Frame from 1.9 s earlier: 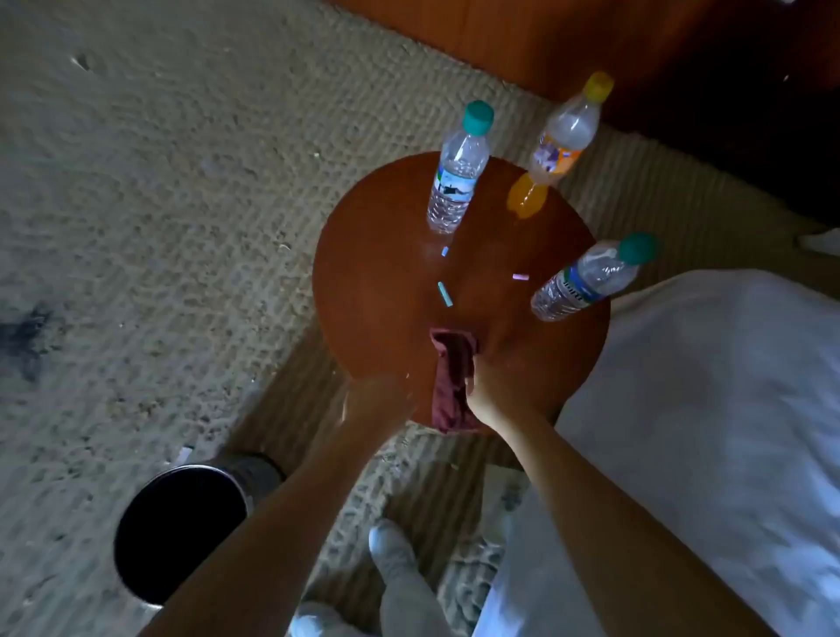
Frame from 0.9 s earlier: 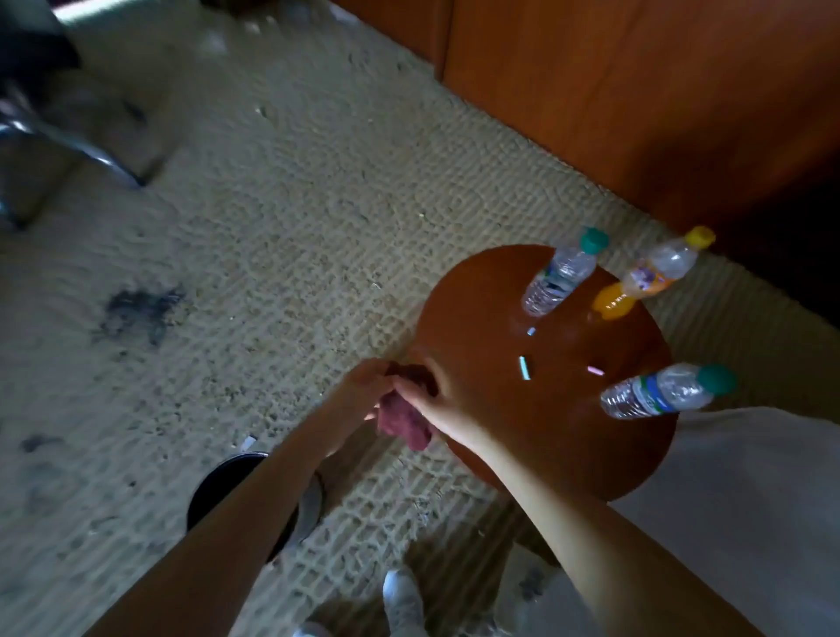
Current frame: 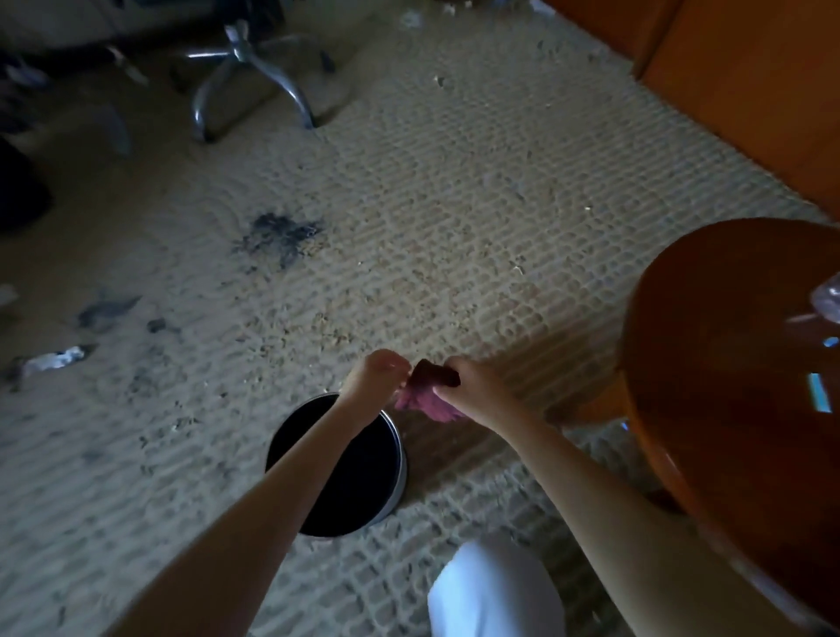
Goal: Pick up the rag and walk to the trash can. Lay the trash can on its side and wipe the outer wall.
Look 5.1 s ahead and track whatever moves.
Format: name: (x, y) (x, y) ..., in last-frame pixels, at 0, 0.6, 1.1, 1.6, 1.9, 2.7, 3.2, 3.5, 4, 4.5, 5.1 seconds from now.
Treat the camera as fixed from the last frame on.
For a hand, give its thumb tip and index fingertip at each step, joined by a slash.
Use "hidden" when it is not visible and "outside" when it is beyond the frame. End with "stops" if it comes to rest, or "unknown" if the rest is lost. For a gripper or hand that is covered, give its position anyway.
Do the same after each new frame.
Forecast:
dark red rag: (430, 393) (434, 415) (467, 440) (463, 438) (426, 446) (397, 423) (388, 412) (392, 411) (397, 423) (397, 429) (391, 414)
dusty black trash can with chrome rim: (339, 465) (334, 466) (347, 463) (362, 443) (336, 459) (335, 469) (338, 469) (337, 465) (334, 478) stops
left hand: (409, 375)/(414, 374) (405, 434)/(394, 439) (349, 420)/(344, 439) (299, 439)/(291, 445) (264, 485)/(263, 490) (277, 496)/(257, 448) (278, 497)/(265, 448) (291, 499)/(264, 445) (291, 515)/(256, 443) (292, 508)/(256, 446) (285, 526)/(257, 450)
right hand: (439, 387)/(442, 388) (436, 414)/(444, 414) (461, 421)/(452, 415) (460, 421)/(445, 411) (417, 426)/(409, 424) (390, 427)/(390, 414) (379, 410)/(378, 398) (391, 418)/(388, 403) (401, 440)/(389, 422) (395, 443)/(389, 428) (408, 427)/(385, 418)

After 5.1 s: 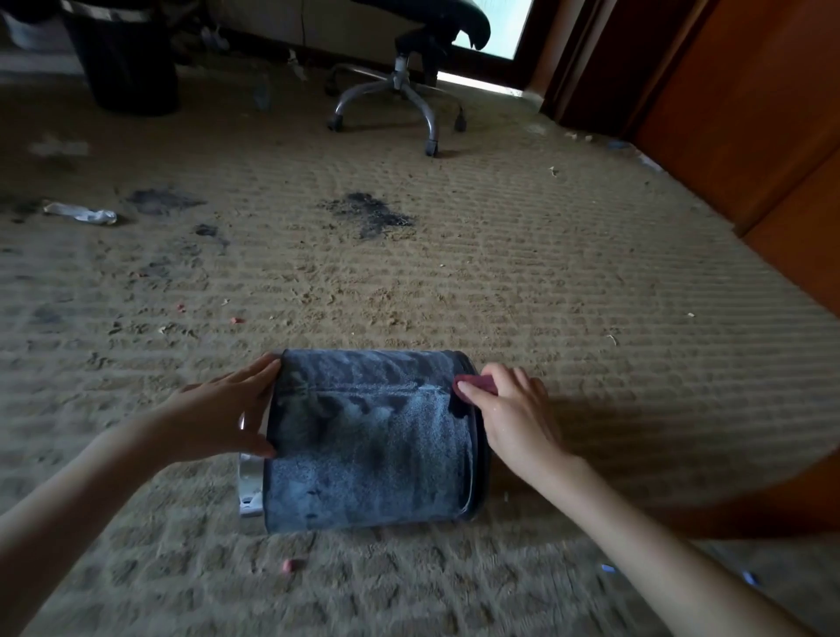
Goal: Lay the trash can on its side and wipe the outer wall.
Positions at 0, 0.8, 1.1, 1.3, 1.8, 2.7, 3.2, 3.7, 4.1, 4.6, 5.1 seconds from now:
dark red rag: (475, 386) (461, 387) (413, 398) (468, 378) (393, 397) (476, 441) (457, 406) (462, 412) (477, 432) (417, 400) (478, 435)
right hand: (491, 417)/(465, 387) (468, 417)/(452, 392) (422, 425)/(406, 399) (472, 405)/(461, 381) (407, 422)/(391, 400) (497, 453)/(468, 438) (474, 420)/(451, 408) (480, 421)/(451, 415) (497, 450)/(465, 451) (440, 409)/(415, 407) (500, 465)/(470, 466)

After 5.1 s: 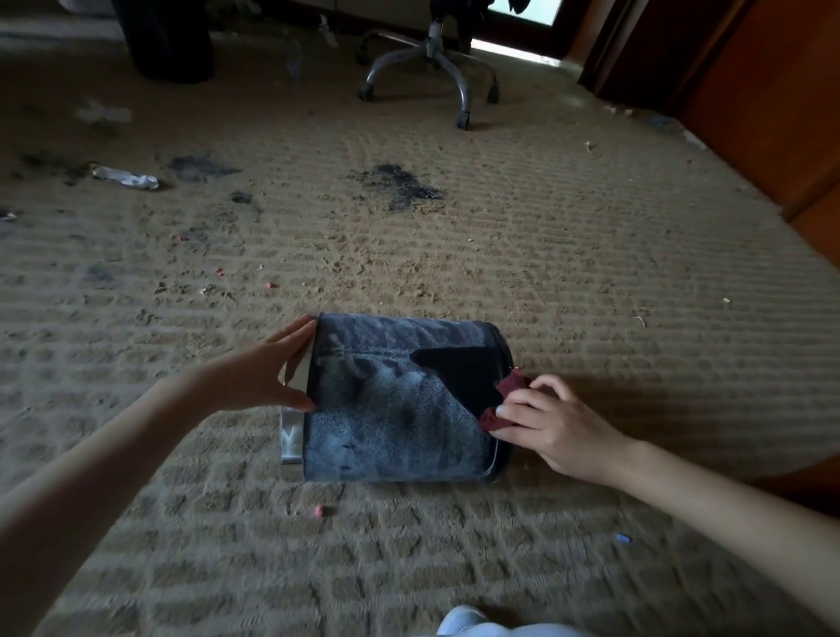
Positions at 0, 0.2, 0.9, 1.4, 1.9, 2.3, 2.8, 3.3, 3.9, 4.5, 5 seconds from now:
dark red rag: (505, 401) (497, 390) (568, 389) (485, 359) (399, 349) (386, 350) (484, 347) (454, 355) (433, 361) (473, 349) (478, 363)
dusty black trash can with chrome rim: (399, 398) (399, 399) (400, 398) (398, 397) (401, 397) (400, 397) (401, 398) (400, 401) (401, 412) stops
left hand: (318, 412)/(318, 312) (317, 412)/(317, 315) (321, 411)/(320, 312) (318, 409)/(318, 312) (317, 409)/(317, 315) (317, 411)/(318, 314) (317, 412)/(317, 315) (314, 418)/(315, 320) (308, 354)/(320, 345) (307, 358)/(317, 324) (312, 363)/(323, 329)
right hand: (525, 430)/(496, 428) (516, 394)/(492, 386) (576, 327)/(574, 347) (477, 366)/(479, 359) (399, 359)/(395, 345) (403, 360)/(384, 350) (494, 362)/(480, 349) (470, 365)/(450, 361) (443, 359)/(424, 357) (468, 342)/(449, 340) (487, 358)/(469, 360)

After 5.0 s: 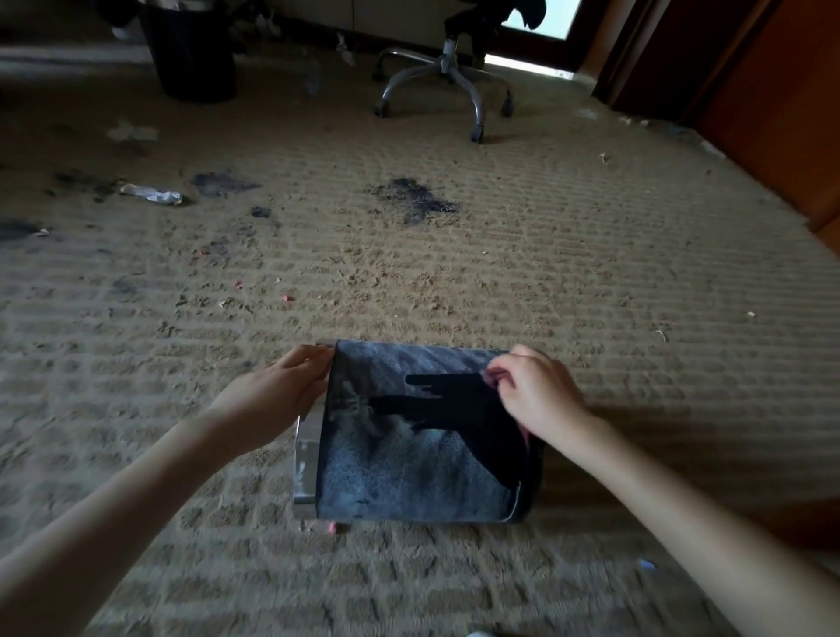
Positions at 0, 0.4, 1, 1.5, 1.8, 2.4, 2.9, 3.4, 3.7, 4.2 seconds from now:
dark red rag: (496, 380) (486, 366) (521, 373) (472, 364) (524, 370) (509, 369) (394, 355) (429, 397) (447, 353) (445, 409)
right hand: (505, 375)/(486, 377) (480, 349)/(460, 349) (519, 357)/(499, 361) (476, 351)/(447, 358) (529, 358)/(500, 362) (513, 360)/(484, 354) (410, 348)/(381, 351) (454, 391)/(425, 398) (449, 336)/(425, 335) (467, 401)/(438, 408)

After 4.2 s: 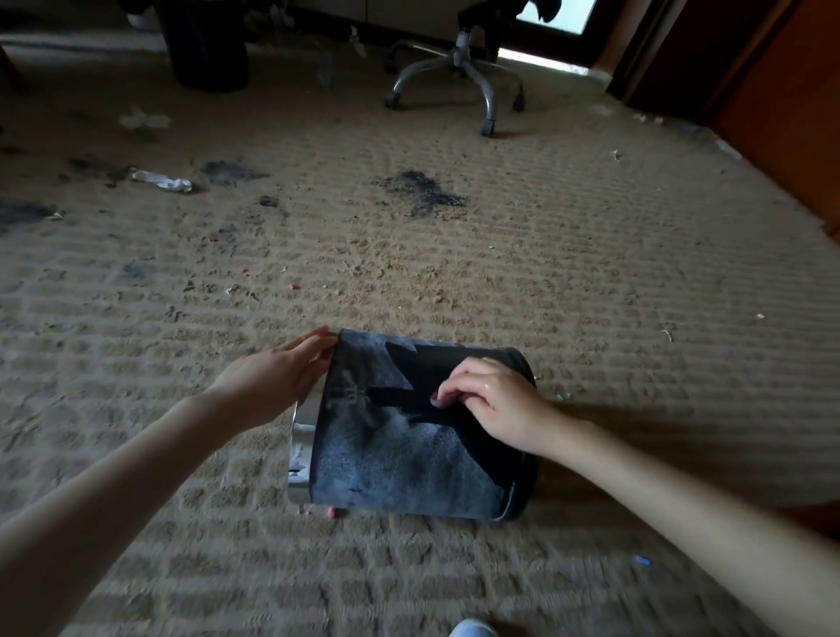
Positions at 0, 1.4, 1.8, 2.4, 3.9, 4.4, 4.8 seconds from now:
dark red rag: (444, 398) (394, 357) (418, 351) (391, 387) (366, 406) (349, 383) (426, 341)
right hand: (466, 390)/(437, 397) (417, 360)/(393, 359) (415, 323)/(390, 320) (399, 366)/(371, 369) (372, 383)/(340, 391) (361, 371)/(335, 375) (437, 296)/(436, 288)

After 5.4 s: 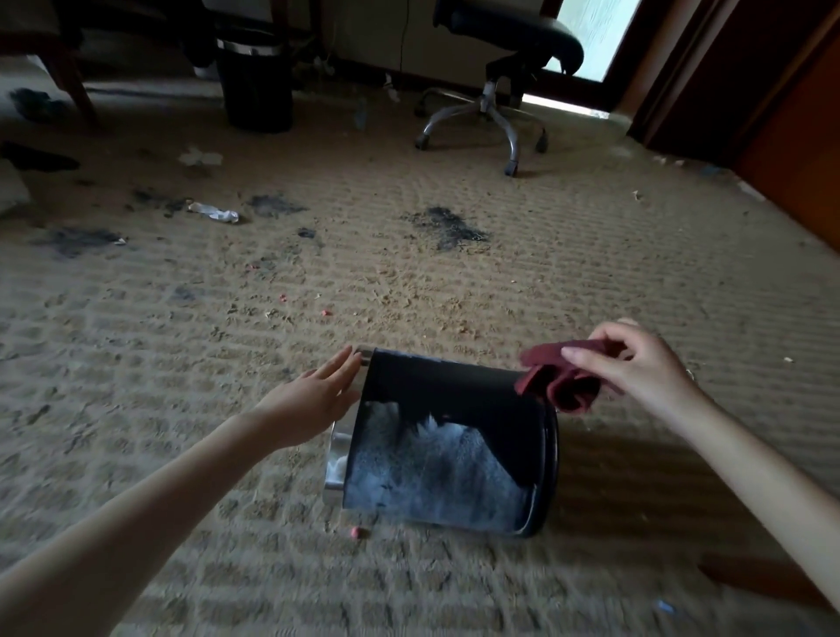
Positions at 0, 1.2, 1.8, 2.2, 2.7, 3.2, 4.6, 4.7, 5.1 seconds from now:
dark red rag: (564, 373) (400, 393) (384, 385) (428, 390) (386, 396) (362, 411) (454, 372) (442, 372) (438, 372)
dusty black trash can with chrome rim: (444, 441) (445, 439) (445, 435) (444, 434) (447, 432) (448, 434) (444, 430) (445, 424) (445, 417)
right hand: (563, 351)/(580, 361) (422, 396)/(396, 397) (411, 391)/(383, 384) (454, 397)/(428, 393) (406, 401)/(384, 407) (386, 415)/(359, 417) (455, 377)/(446, 363) (455, 377)/(437, 367) (440, 375)/(430, 369)

